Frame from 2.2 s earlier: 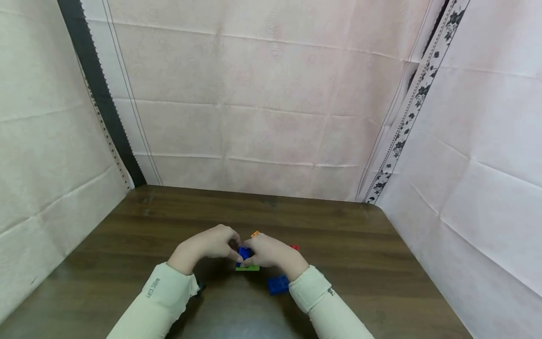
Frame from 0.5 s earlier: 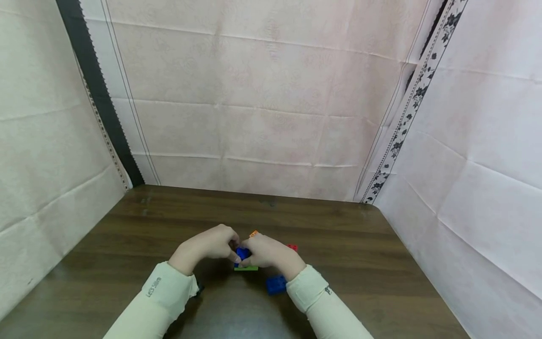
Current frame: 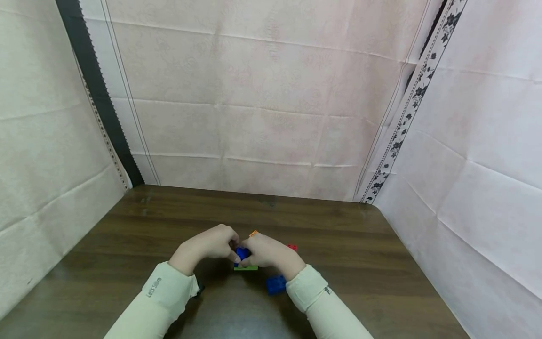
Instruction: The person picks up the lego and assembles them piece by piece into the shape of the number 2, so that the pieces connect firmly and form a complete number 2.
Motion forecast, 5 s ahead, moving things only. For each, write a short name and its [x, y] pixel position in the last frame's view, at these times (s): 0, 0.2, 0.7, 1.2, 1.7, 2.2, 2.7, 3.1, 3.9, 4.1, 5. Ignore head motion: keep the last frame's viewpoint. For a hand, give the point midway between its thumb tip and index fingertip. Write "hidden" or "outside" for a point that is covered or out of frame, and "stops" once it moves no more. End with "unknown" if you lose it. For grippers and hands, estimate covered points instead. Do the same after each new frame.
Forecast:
right hand: [239, 263] [239, 263] [238, 263] [241, 263] [240, 263] [240, 263] [236, 262] [239, 261] [260, 257] [265, 261] [271, 284]

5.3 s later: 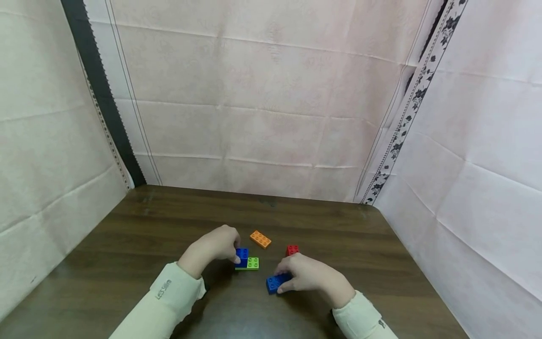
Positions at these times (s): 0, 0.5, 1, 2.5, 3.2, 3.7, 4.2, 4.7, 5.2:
long blue lego brick: [279, 282] [279, 282] [277, 281] [266, 277] [262, 271] [257, 263] [256, 256] [253, 252] [252, 249]
right hand: [274, 286] [274, 285] [271, 284] [260, 279] [256, 274] [251, 267] [251, 258] [246, 255] [245, 254]

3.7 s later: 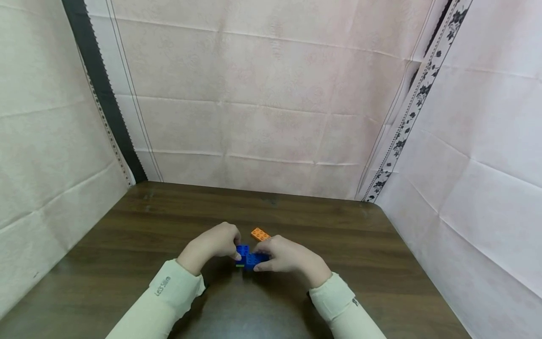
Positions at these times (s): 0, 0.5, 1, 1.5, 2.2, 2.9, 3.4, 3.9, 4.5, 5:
long blue lego brick: [257, 261] [257, 253] [254, 250] [252, 247] [251, 247] stops
right hand: [251, 264] [251, 256] [246, 253] stops

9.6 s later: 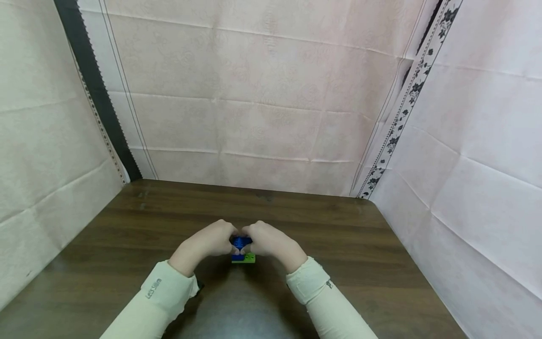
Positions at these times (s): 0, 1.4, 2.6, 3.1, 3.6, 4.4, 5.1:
right hand: [241, 246] [242, 247] [242, 247] [241, 247] [241, 247] [269, 238] [270, 240]

